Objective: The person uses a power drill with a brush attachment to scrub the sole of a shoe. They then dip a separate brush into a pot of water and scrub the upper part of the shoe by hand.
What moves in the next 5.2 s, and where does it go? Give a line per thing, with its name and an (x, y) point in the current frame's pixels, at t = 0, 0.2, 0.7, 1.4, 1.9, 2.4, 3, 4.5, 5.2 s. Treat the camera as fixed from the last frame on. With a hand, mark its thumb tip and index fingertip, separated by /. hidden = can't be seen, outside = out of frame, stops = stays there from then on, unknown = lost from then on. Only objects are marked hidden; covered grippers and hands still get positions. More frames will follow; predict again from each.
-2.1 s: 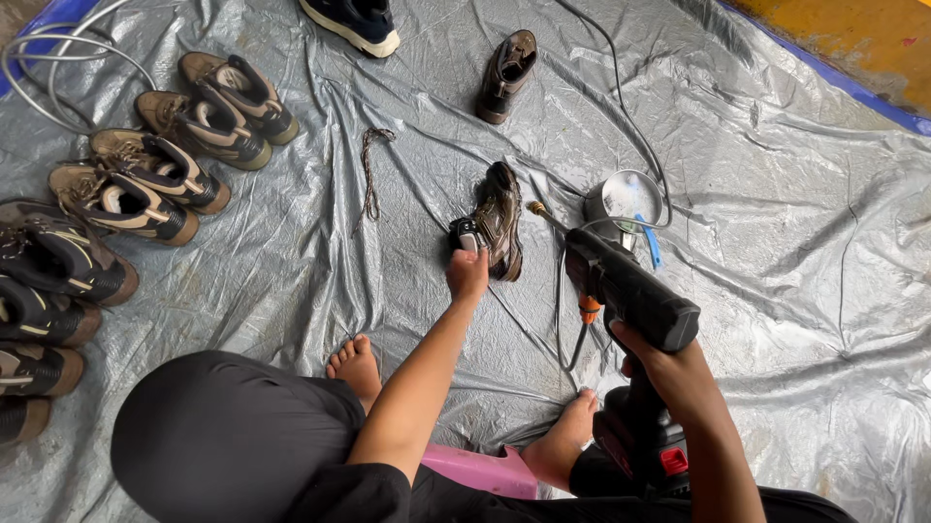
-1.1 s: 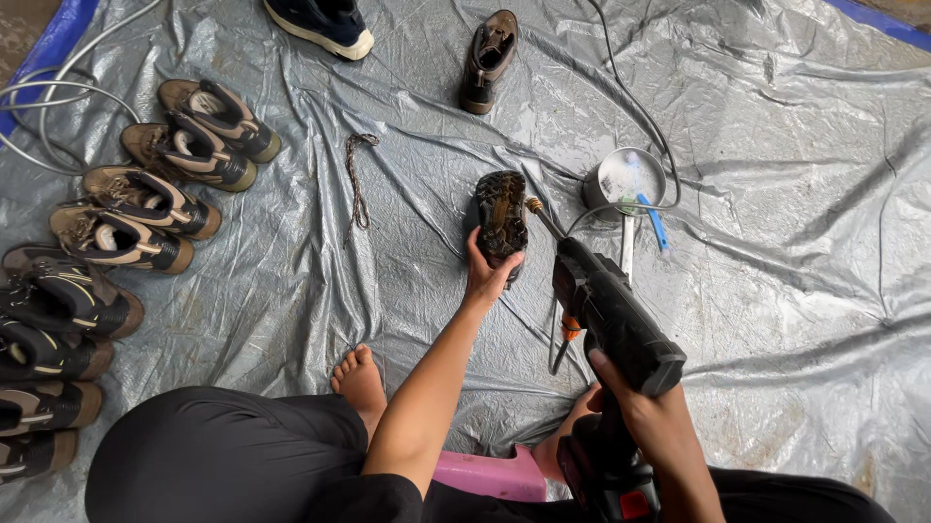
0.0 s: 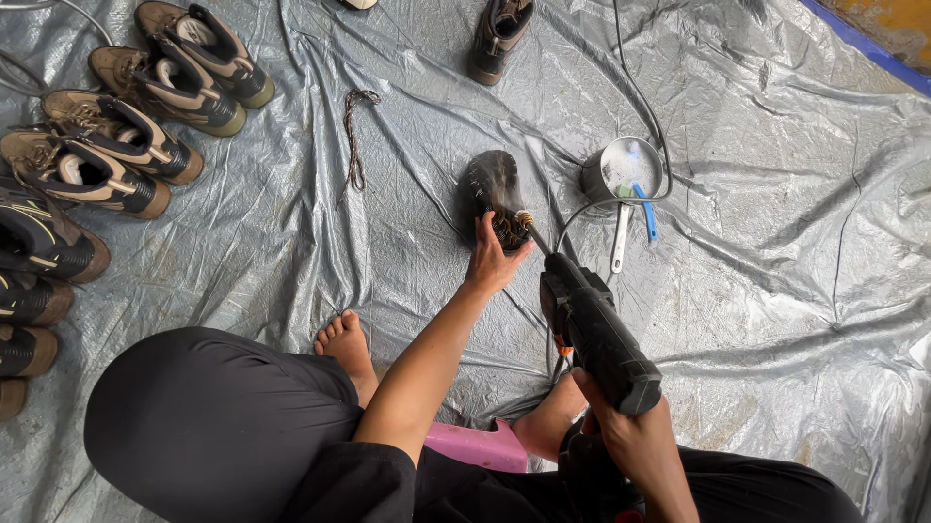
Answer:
black cordless drill-style pressure washer: (596, 334) (588, 333) (573, 320) (569, 262) (574, 282) (573, 306) (559, 286) (557, 265) (561, 254)
left hand: (534, 243)/(492, 209) (530, 244)/(493, 213) (530, 249)/(492, 214) (529, 253)/(497, 214) (535, 259)/(497, 217) (534, 266)/(499, 221) (527, 271)/(500, 223) (536, 279)/(501, 234) (533, 284)/(504, 233)
right hand: (578, 375)/(586, 420) (571, 378)/(582, 417) (557, 366)/(570, 397) (553, 303)/(571, 343) (565, 328)/(584, 358) (567, 355)/(584, 376) (552, 332)/(571, 363) (549, 309)/(565, 343) (546, 294)/(565, 335)

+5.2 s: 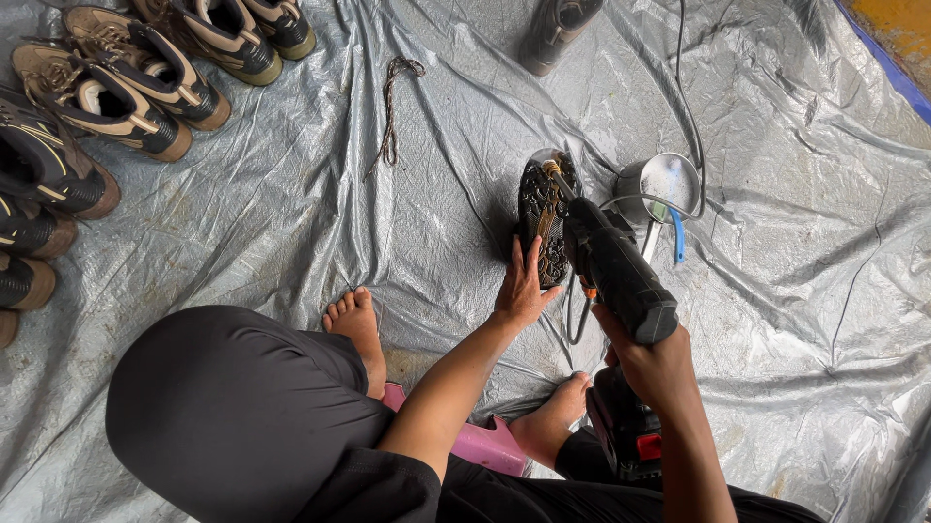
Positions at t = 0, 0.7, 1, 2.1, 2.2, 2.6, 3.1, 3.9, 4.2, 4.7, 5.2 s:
wet brown hiking shoe: (545, 215) (545, 216) (553, 214) (520, 207) (523, 209) (531, 215) (531, 221) (531, 224) (515, 217) stops
black cordless drill-style pressure washer: (617, 273) (660, 293) (663, 337) (667, 346) (667, 344) (675, 340) (678, 340) (680, 346) (659, 362) (636, 358) (631, 378)
left hand: (559, 290)/(539, 234) (567, 284)/(539, 244) (557, 238)/(516, 205) (498, 159)/(513, 179) (500, 162)/(512, 172) (512, 172)/(522, 198) (516, 181)/(525, 204) (515, 182)/(523, 207) (487, 174)/(489, 174) (482, 173)/(486, 174) (471, 179)/(479, 188)
right hand: (595, 313)/(607, 357) (639, 339)/(643, 352) (644, 386)/(655, 425) (645, 400)/(654, 441) (644, 398)/(653, 441) (649, 394)/(656, 441) (651, 392)/(657, 437) (653, 401)/(660, 446) (640, 418)/(649, 453) (621, 419)/(635, 458) (615, 440)/(632, 448)

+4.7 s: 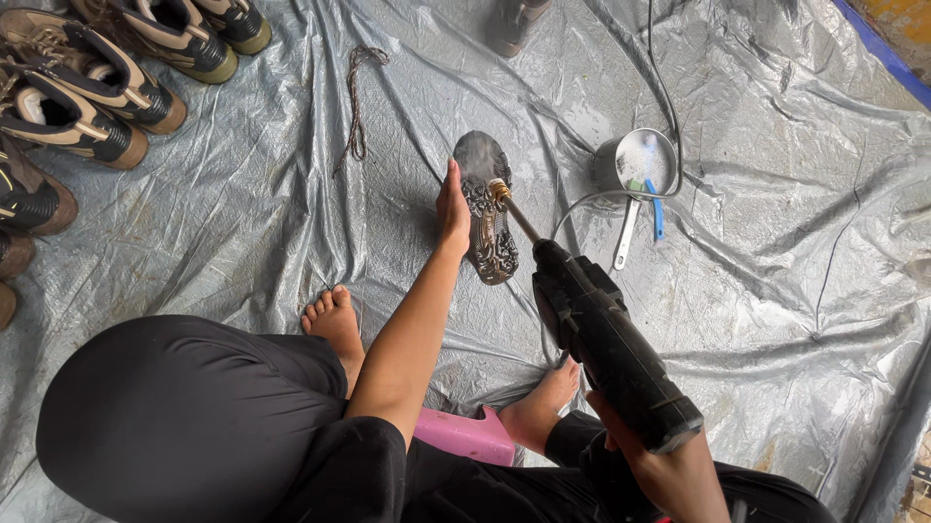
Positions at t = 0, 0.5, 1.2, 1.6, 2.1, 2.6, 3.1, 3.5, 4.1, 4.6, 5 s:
wet brown hiking shoe: (486, 206) (483, 208) (468, 196) (454, 181) (463, 186) (467, 205) (453, 184) (468, 203) (466, 211) stops
black cordless drill-style pressure washer: (610, 343) (604, 363) (595, 286) (627, 254) (624, 233) (667, 238) (687, 273) (679, 278) (648, 284) (640, 262) (634, 246)
left hand: (448, 163)/(455, 163) (438, 169)/(450, 178) (419, 159)/(424, 164) (405, 156)/(413, 160) (425, 143)/(410, 163) (424, 146)/(406, 162) (423, 148)/(406, 170) (452, 199)/(433, 190) (469, 202)/(439, 201) (458, 207)/(432, 201) (453, 209)/(429, 203)
right hand: (597, 406)/(612, 443) (591, 427)/(608, 434) (583, 343)/(605, 369) (644, 312)/(663, 314) (640, 283)/(650, 264) (680, 287)/(691, 272) (704, 322)/(714, 301) (705, 317)/(702, 298) (690, 313)/(675, 299) (678, 289)/(672, 282) (663, 281)/(665, 265)

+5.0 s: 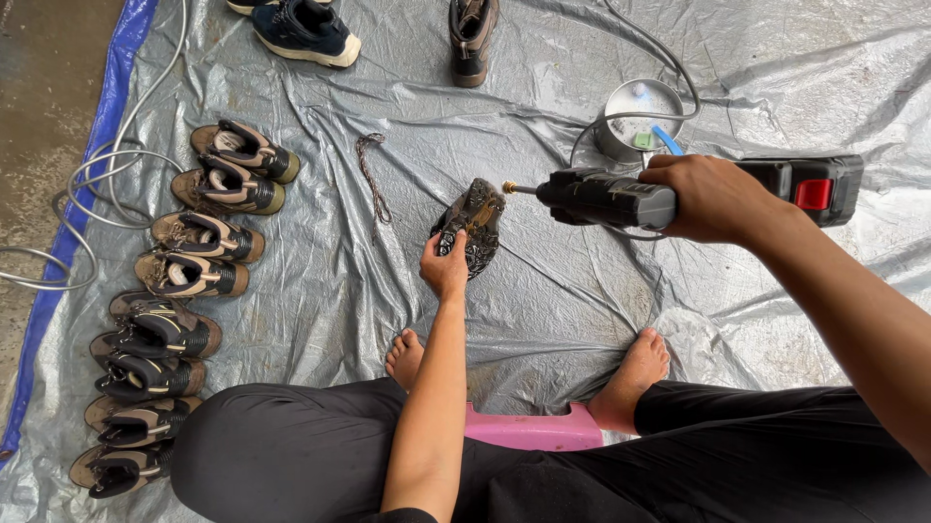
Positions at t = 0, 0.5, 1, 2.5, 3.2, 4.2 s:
wet brown hiking shoe: (471, 228) (482, 223) (489, 224) stops
black cordless drill-style pressure washer: (612, 199) (639, 186) (617, 183) (640, 188) (647, 188) (640, 182)
left hand: (461, 232)/(443, 235) (478, 234)/(478, 258) (494, 235)/(505, 249) (499, 239)/(509, 254) (499, 243)/(508, 250) (494, 249)/(499, 256)
right hand: (655, 220)/(651, 204) (660, 232)/(659, 208) (635, 224)/(644, 212) (658, 230)/(663, 215) (660, 231)/(668, 224) (655, 220)/(668, 222)

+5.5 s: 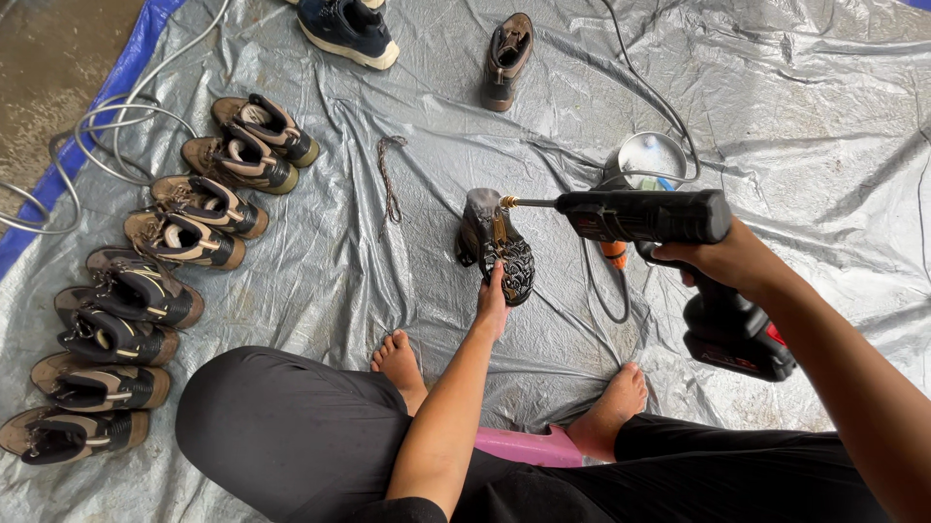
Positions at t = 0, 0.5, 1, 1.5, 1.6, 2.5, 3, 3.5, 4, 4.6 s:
black cordless drill-style pressure washer: (646, 216) (685, 251) (639, 226) (639, 236) (647, 237) (672, 252) (673, 263) (667, 262) stops
right hand: (657, 254)/(663, 250) (706, 292)/(719, 293) (652, 263)/(661, 257) (658, 274)/(670, 273) (666, 277)/(680, 276) (698, 290)/(714, 285) (700, 303)/(720, 296) (695, 302)/(708, 291) stops

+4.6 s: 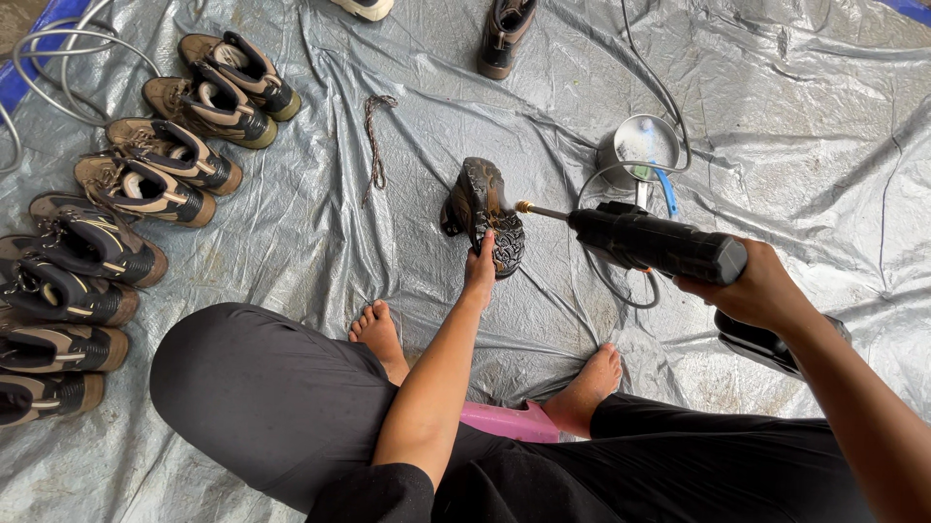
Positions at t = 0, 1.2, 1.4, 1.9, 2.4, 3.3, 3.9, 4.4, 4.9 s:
black cordless drill-style pressure washer: (658, 245) (644, 244) (645, 246) (640, 250) (633, 239) (628, 225) (640, 255) (643, 258) (657, 264)
right hand: (682, 286)/(696, 272) (668, 285)/(686, 281) (670, 289)/(682, 285) (664, 292)/(680, 282) (656, 280)/(673, 274) (649, 264)/(668, 257) (665, 297)/(675, 284) (669, 301)/(678, 290) (683, 306)/(692, 294)

